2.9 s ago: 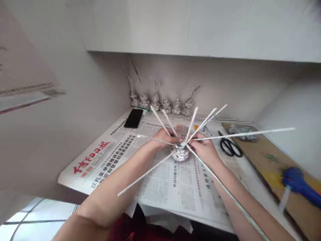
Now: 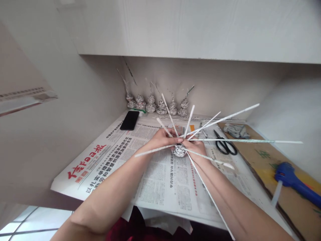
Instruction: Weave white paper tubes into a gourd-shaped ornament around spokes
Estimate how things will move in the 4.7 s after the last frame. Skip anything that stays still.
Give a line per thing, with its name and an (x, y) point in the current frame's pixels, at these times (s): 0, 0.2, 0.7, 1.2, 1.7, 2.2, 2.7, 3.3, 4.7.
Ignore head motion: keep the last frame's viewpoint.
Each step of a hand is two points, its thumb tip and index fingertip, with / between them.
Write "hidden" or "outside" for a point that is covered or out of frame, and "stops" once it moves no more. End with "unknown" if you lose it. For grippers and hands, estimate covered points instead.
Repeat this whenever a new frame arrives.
left hand: (182, 141)/(181, 136) (183, 138)/(177, 138) (179, 135)/(175, 137) (180, 138)/(178, 137) (180, 138)/(178, 137) (181, 137)/(180, 136) (179, 136)/(179, 135) (183, 137)/(182, 136) (184, 138)/(180, 140)

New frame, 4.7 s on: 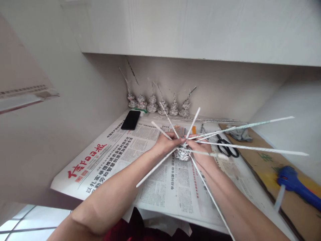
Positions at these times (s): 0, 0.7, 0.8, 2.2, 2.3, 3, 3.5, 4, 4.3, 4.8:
left hand: (186, 140)/(181, 141) (188, 140)/(185, 141) (188, 142)/(185, 142) (184, 137)/(177, 138) (184, 138)/(177, 138) (179, 135)/(174, 137) (184, 137)/(177, 139) (183, 137)/(177, 138) (182, 136)/(176, 137) (183, 137)/(179, 139)

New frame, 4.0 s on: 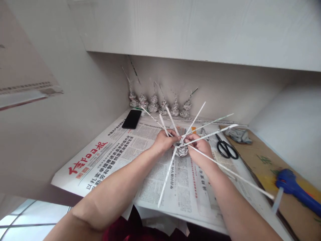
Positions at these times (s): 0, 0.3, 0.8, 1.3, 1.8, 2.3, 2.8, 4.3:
left hand: (184, 137)/(177, 138) (182, 136)/(177, 138) (183, 137)/(180, 139) (181, 148)/(184, 139) (184, 149)/(185, 137) (188, 140)/(186, 140) (186, 140)/(183, 138) (180, 138)/(184, 137)

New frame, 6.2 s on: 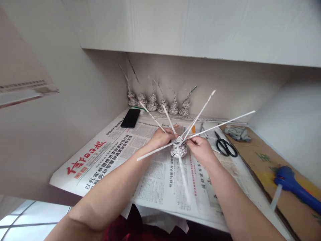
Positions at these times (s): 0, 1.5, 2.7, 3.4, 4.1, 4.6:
woven paper gourd with long white spokes: (179, 149) (176, 149) (182, 143) (183, 144) stops
left hand: (179, 136)/(176, 139) (181, 142)/(182, 140) (177, 134)/(177, 134) (183, 144)/(183, 135) (183, 139)/(181, 138) (179, 137)/(182, 137)
right hand: (185, 139)/(181, 140) (184, 139)/(181, 137) (178, 140)/(182, 138) (184, 134)/(185, 136) stops

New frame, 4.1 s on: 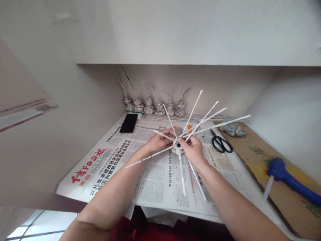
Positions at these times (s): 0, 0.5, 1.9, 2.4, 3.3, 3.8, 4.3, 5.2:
left hand: (178, 141)/(176, 139) (175, 139)/(178, 138) (176, 138)/(175, 134) (175, 138)/(173, 137) (174, 137)/(172, 136) (163, 123)/(158, 128) (164, 130)/(161, 132) (170, 129)/(166, 131)

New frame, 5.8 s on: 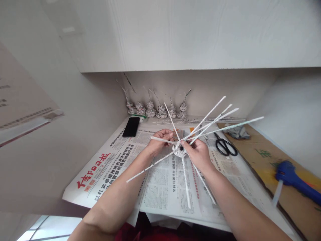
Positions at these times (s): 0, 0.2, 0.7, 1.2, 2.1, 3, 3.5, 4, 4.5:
left hand: (176, 134)/(171, 136) (175, 135)/(172, 138) (180, 145)/(177, 143) (179, 145)/(178, 142) (179, 145)/(178, 143) (179, 144)/(178, 141) (180, 144)/(177, 140) (182, 144)/(179, 142) (177, 144)/(181, 145)

